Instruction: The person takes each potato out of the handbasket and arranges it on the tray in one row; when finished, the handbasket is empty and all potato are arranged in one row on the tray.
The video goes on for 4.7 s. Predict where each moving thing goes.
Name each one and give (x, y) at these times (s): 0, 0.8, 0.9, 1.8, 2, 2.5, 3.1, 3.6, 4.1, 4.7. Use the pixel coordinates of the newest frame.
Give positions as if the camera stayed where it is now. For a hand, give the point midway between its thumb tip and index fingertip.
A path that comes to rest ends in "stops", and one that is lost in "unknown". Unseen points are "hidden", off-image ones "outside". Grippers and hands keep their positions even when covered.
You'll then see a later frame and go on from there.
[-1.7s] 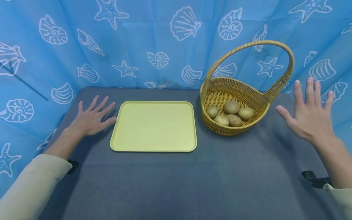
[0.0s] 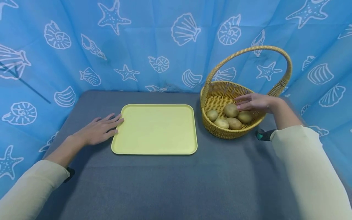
large round potato: (231, 111) (229, 110) (229, 110) (236, 102) (226, 108) (187, 130) (153, 136) (138, 142) (128, 143) (123, 143)
right hand: (238, 104) (232, 107) (232, 106) (238, 99) (229, 105) (190, 127) (157, 133) (139, 139) (129, 140) (127, 139)

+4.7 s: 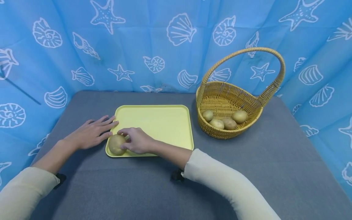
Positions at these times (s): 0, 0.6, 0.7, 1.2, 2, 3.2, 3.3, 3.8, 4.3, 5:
oval yellowish potato: (240, 117) (240, 117) (240, 117) (240, 117) (240, 117) (240, 117) (239, 117) (235, 114) (231, 112) (226, 104)
right hand: (122, 141) (128, 145) (134, 144) (184, 128) (237, 109) (243, 111) (242, 111) (235, 110) (233, 108) (229, 101)

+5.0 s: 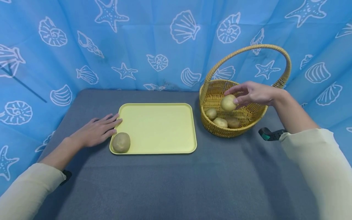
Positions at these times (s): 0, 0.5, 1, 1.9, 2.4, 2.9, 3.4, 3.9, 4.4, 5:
oval yellowish potato: (229, 103) (210, 114) (176, 129) (140, 142) (137, 144) stops
right hand: (232, 99) (211, 110) (175, 127) (142, 138) (142, 139) (147, 136) (189, 123) (228, 107) (234, 111) (234, 116)

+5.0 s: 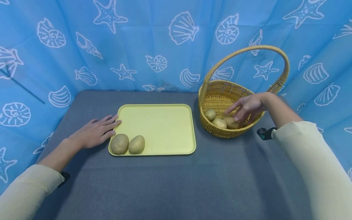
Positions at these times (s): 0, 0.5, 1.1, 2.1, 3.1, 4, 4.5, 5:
darker brown potato: (232, 123) (231, 123) (233, 123) (223, 121) (172, 140) (157, 146) (153, 146) (153, 145)
right hand: (233, 117) (231, 121) (233, 121) (223, 119) (174, 139) (161, 142) (156, 142) (171, 136)

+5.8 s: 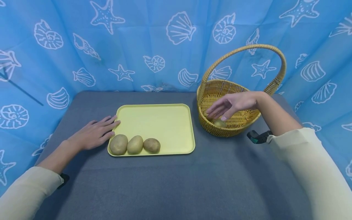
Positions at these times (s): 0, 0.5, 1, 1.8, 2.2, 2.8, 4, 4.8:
pale yellow potato: (220, 123) (220, 123) (219, 124) (218, 122) (216, 118) (209, 117) (168, 145) (167, 145)
right hand: (217, 117) (222, 121) (220, 124) (220, 124) (218, 119) (212, 117) (170, 145) (171, 144)

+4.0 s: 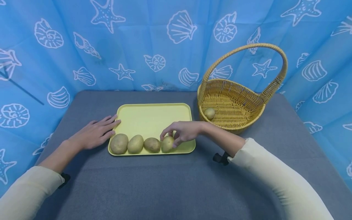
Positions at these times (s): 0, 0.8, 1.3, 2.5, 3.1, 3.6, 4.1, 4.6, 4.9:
right hand: (171, 145) (171, 144) (173, 139) (214, 110) (214, 105) (211, 111) (210, 112) (213, 110) (214, 109)

